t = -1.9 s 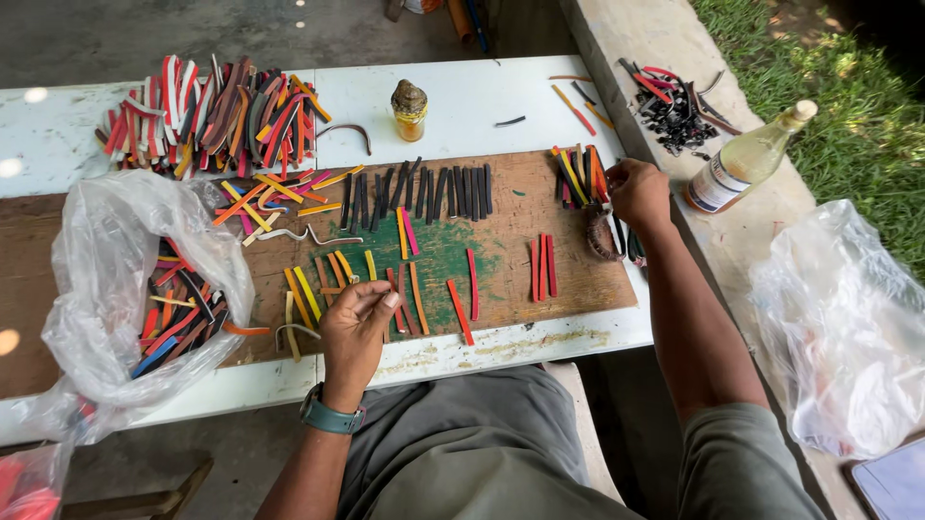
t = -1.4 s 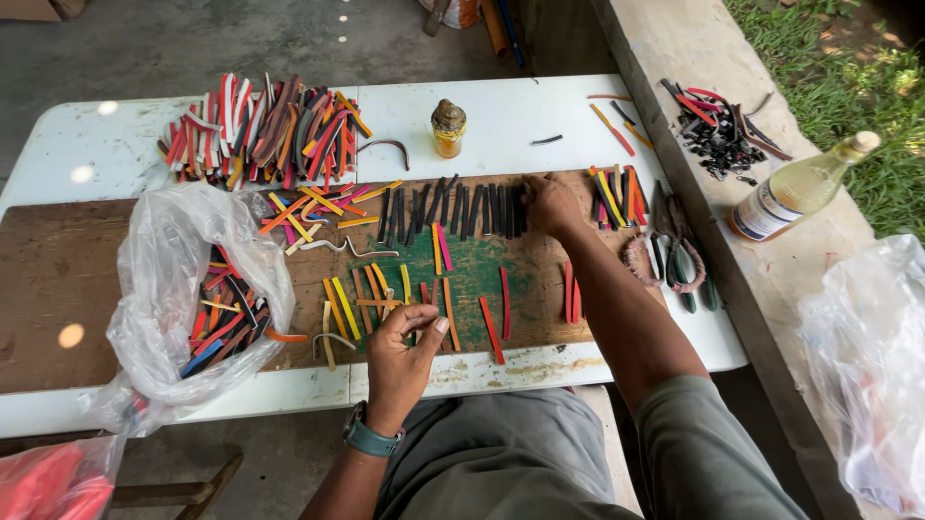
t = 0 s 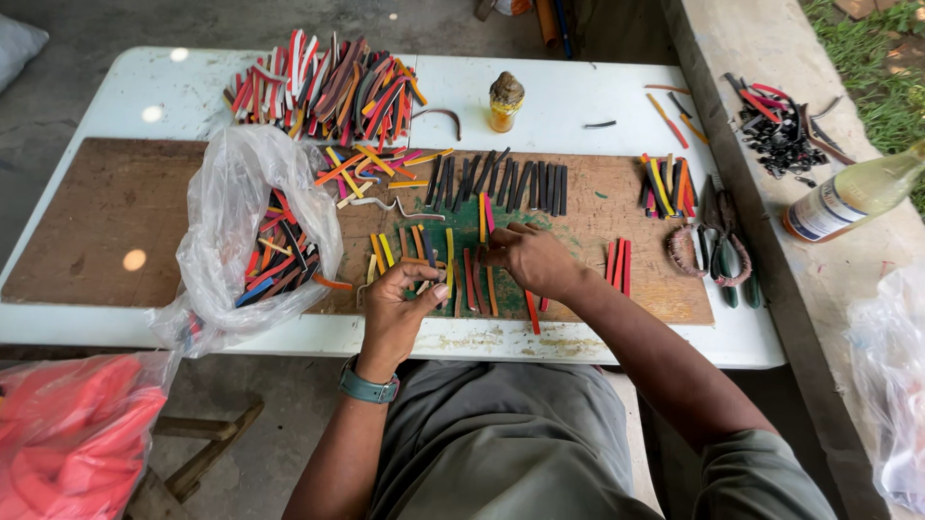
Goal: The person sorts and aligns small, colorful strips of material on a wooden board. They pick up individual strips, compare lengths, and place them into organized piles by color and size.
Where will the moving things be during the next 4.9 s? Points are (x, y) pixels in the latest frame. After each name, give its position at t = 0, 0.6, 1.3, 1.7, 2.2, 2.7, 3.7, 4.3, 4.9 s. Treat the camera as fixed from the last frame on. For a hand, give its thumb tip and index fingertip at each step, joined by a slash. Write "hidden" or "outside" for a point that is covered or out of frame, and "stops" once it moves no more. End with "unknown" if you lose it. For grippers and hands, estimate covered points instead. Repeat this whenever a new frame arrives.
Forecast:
black strip: (431, 260) (491, 279) (565, 266) (563, 278) (552, 274) (567, 277) (551, 304) (552, 305) (559, 325)
orange strip: (491, 287) (530, 247) (548, 270) (541, 267) (549, 269) (546, 279) (538, 303) (539, 305) (541, 328)
left hand: (444, 286)/(438, 275) (490, 294)/(492, 262) (534, 305)/(548, 264) (535, 303)/(543, 261) (527, 293)/(510, 257) (534, 304)/(523, 266) (532, 297)/(524, 266) (536, 294)/(526, 263) (547, 290)/(537, 267)
right hand: (502, 259)/(480, 260) (533, 285)/(531, 272) (549, 309)/(545, 275) (542, 305)/(543, 276) (544, 308)/(546, 286) (539, 313)/(543, 292) (546, 300)/(543, 293) (546, 296)/(541, 296) (554, 291)/(552, 288)

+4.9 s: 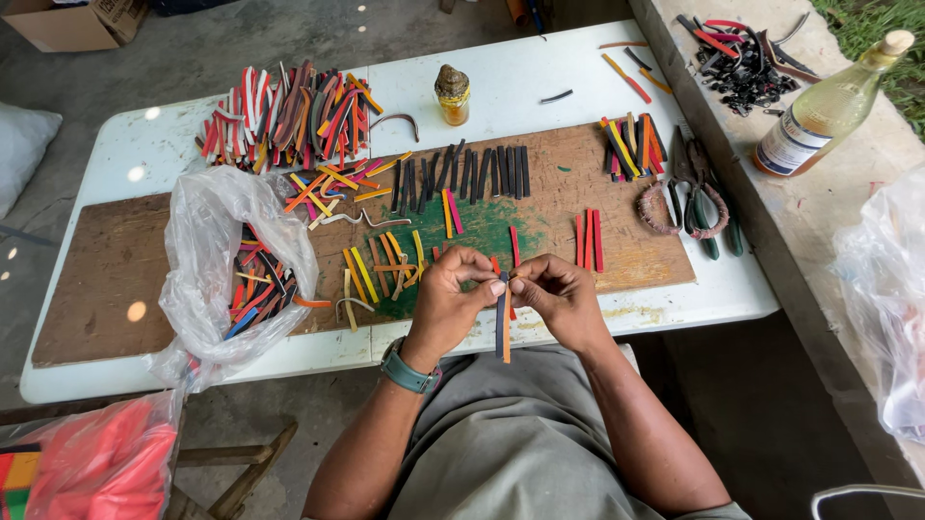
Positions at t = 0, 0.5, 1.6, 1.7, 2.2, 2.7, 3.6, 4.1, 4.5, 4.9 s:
black strip: (525, 170) (525, 170) (525, 170) (525, 170) (534, 158) (480, 246) (382, 262) (389, 254) (394, 248) (400, 241)
golden yellow strip: (447, 214) (447, 214) (447, 214) (447, 214) (447, 214) (447, 214) (447, 214) (447, 214) (447, 214) (470, 200)
left hand: (505, 281)/(493, 260) (499, 278)/(490, 254) (479, 251)/(471, 246) (480, 253)/(475, 249) (441, 255)/(434, 251) (485, 258)/(479, 242) (381, 276)/(374, 267) (390, 281)/(394, 275) (396, 284)/(401, 273) (423, 261)/(418, 249)
right hand: (516, 281)/(516, 277) (518, 281)/(516, 278) (615, 124)/(625, 122) (574, 129)/(574, 124) (555, 142)/(555, 140) (489, 237)/(483, 222) (452, 199)/(441, 205) (463, 187)/(453, 192) (449, 215)/(453, 216) (481, 210)/(480, 206)

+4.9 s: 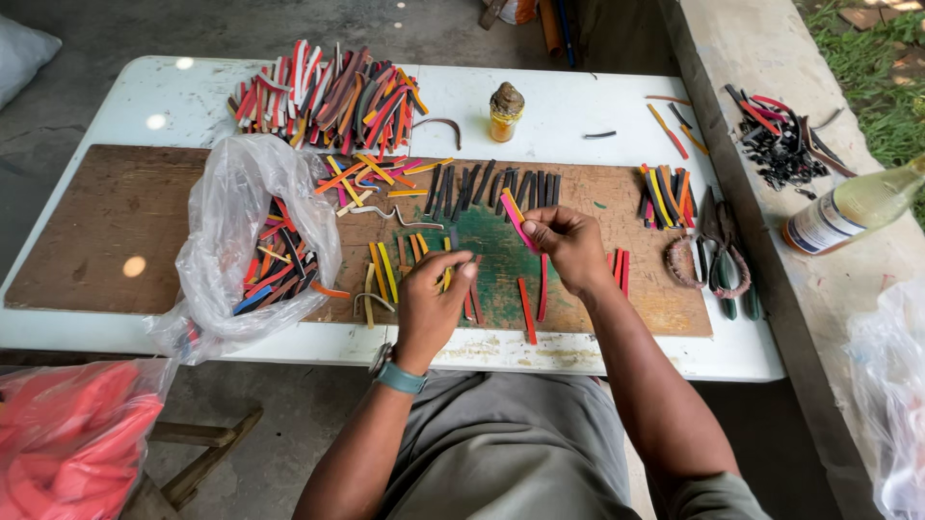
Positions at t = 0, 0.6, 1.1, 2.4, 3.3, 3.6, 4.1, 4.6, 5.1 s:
black strip: (454, 243) (529, 230) (531, 258) hidden (517, 279) (465, 273) (389, 264) (403, 264) (528, 284)
golden yellow strip: (517, 214) (580, 252) (575, 250) (532, 230) (521, 278) (565, 265) (575, 263) (565, 266) (543, 282)
pink strip: (517, 225) (543, 258) (535, 227) (479, 256) stops
left hand: (472, 266)/(466, 254) (531, 264)/(516, 254) (514, 246)/(523, 237) (478, 265)/(482, 244) (510, 295)/(520, 264) (447, 265)/(447, 235) (396, 276)/(389, 243) (411, 294)/(403, 247) (520, 307)/(531, 269)
right hand: (525, 226)/(523, 221) (583, 267)/(583, 249) (580, 265)/(578, 249) (533, 241)/(526, 237) (522, 302)/(523, 277) (562, 287)/(564, 265) (570, 291)/(572, 266) (560, 297)/(562, 270) (543, 315)/(540, 290)

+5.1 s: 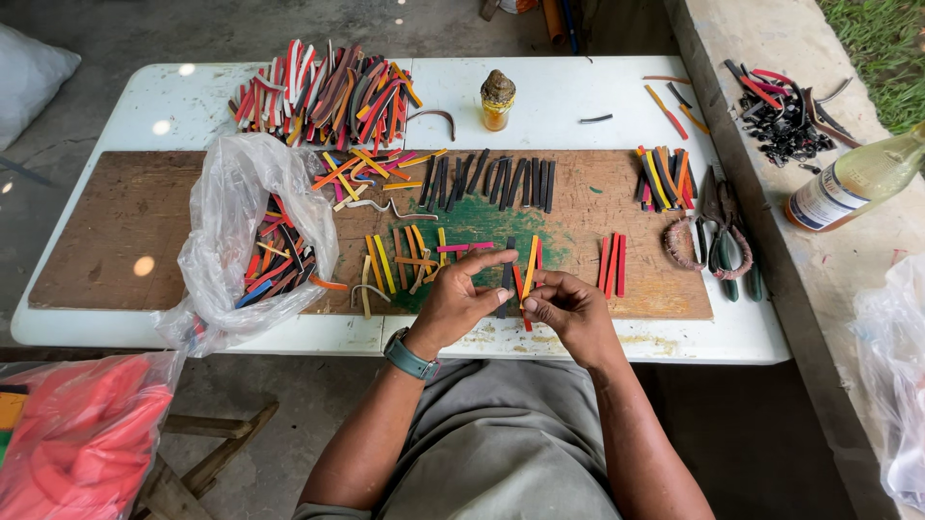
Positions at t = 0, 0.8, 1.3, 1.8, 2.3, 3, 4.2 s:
black strip: (507, 269) (518, 275) (521, 275) (516, 283) (522, 291) (512, 309) (524, 316)
golden yellow strip: (530, 269) (526, 273) (528, 272) (524, 282) (529, 284) (521, 305) (532, 313)

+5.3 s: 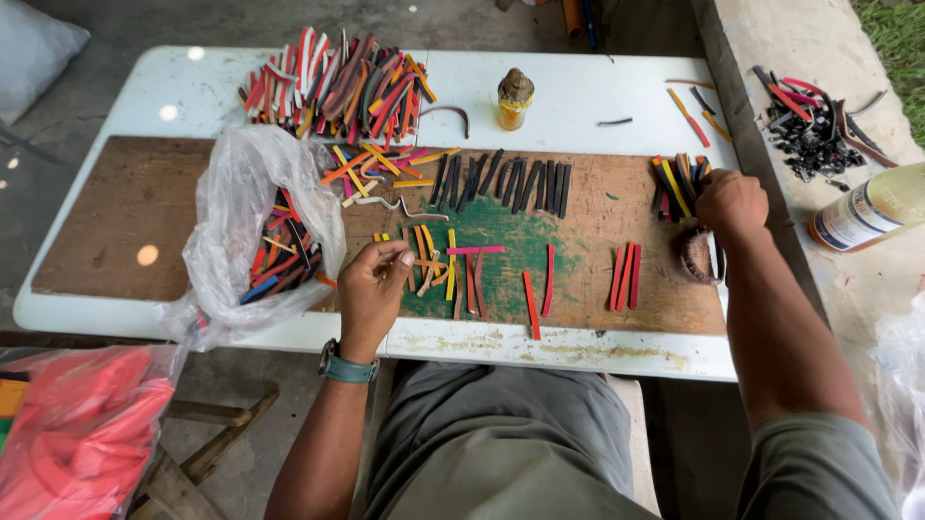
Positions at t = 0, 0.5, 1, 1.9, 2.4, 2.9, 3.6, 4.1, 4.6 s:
pink strip: (476, 250) (476, 250) (476, 250) (476, 250) (516, 227) (523, 265) (576, 236) (589, 244) (583, 245)
black strip: (564, 191) (564, 191) (578, 192) (449, 269) (465, 280) (507, 268) (441, 273) (448, 276) (448, 281)
left hand: (411, 255)/(405, 246) (424, 267)/(417, 257) (434, 274)/(429, 262) (446, 290)/(449, 278) (469, 297)/(463, 265) (507, 295)/(510, 263) (444, 285)/(441, 258) (450, 296)/(450, 271) (452, 299)/(452, 274)
right hand: (708, 194)/(704, 186) (563, 173)/(563, 159) (600, 184)/(602, 179) (489, 244)/(487, 233) (526, 254)/(523, 239) (525, 295)/(522, 268) (606, 237)/(594, 218) (585, 217)/(575, 205) (589, 217)/(578, 213)

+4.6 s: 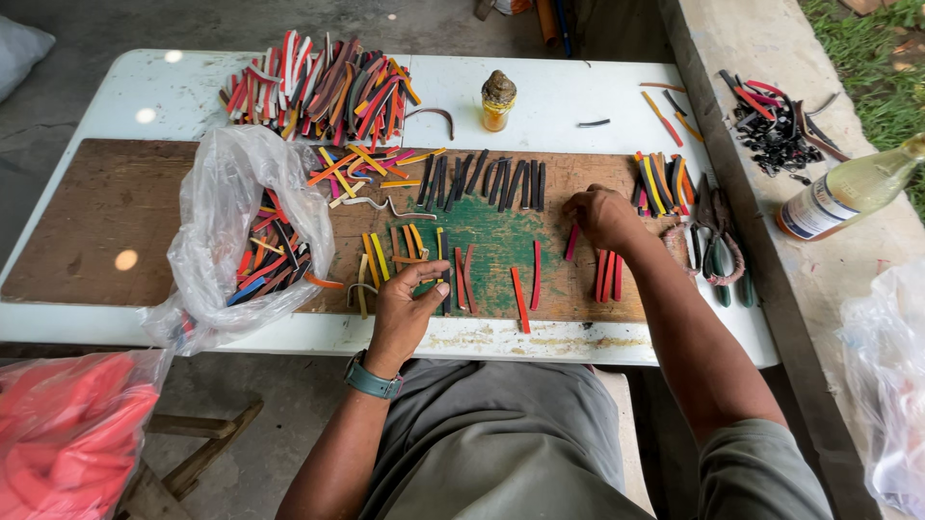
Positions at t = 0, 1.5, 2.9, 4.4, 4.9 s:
pink strip: (572, 240) (542, 241) (471, 236) (660, 228) (651, 241)
black strip: (445, 270) (493, 283) hidden (504, 285) (504, 285)
bright yellow strip: (439, 254) (439, 254) (414, 252) (339, 241) (446, 263)
left hand: (447, 289)/(448, 265) (490, 289)/(498, 266) (414, 222)/(398, 210) (344, 246)/(306, 207) (445, 261)/(433, 231)
right hand: (578, 213)/(567, 209) (555, 267)/(546, 254) (469, 254)/(465, 254) (650, 253)/(651, 251) (650, 266)/(646, 262)

